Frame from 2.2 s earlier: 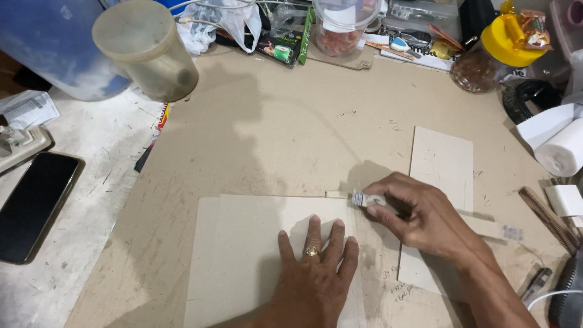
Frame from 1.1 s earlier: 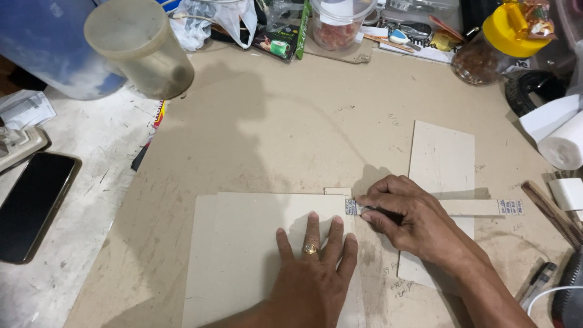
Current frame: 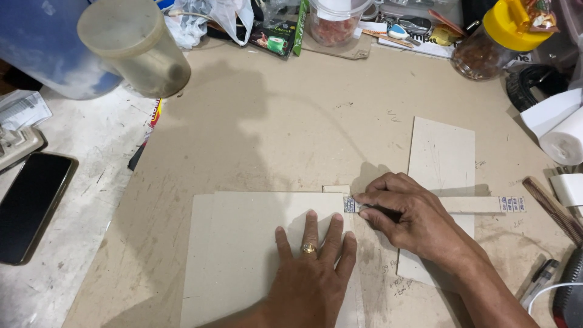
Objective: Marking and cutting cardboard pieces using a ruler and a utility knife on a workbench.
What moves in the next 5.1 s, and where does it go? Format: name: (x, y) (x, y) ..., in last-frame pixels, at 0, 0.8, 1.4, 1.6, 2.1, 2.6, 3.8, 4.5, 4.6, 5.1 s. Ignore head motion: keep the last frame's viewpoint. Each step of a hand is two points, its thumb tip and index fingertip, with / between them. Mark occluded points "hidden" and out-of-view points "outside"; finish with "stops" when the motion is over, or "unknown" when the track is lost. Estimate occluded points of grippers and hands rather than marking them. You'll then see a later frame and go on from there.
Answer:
cardboard ruler strip with labeled ends: (435, 205) (434, 206) (434, 205) (434, 206) (433, 205) (390, 275) outside outside outside outside
left hand: (339, 307)/(349, 237) (334, 302)/(348, 237) (338, 297)/(348, 238) (339, 290)/(348, 239) (331, 321)/(348, 237) outside/(358, 235) outside/(353, 246) outside/(354, 247) stops
right hand: (361, 216)/(353, 198) (360, 217)/(351, 199) (361, 216)/(353, 200) (361, 217)/(352, 200) (359, 217)/(351, 200) (335, 271)/(320, 240) outside stops

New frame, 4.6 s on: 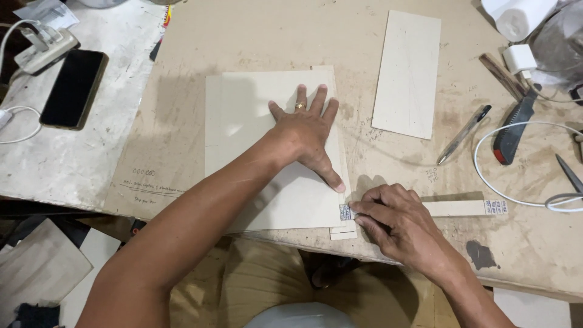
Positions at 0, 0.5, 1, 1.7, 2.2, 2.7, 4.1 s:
cardboard ruler strip with labeled ends: (425, 210) (424, 211) (425, 211) (424, 212) (424, 211) (424, 211) (483, 225)
left hand: (340, 193)/(336, 101) (341, 195)/(335, 101) (342, 195)/(336, 101) (340, 195)/(335, 100) (341, 195)/(335, 101) (333, 201)/(336, 100) (325, 185)/(322, 92)
right hand: (358, 223)/(349, 208) (358, 224)/(349, 208) (358, 224)/(349, 208) (357, 223)/(349, 209) (357, 223)/(349, 209) (357, 223)/(348, 208) (521, 215)/(511, 225)

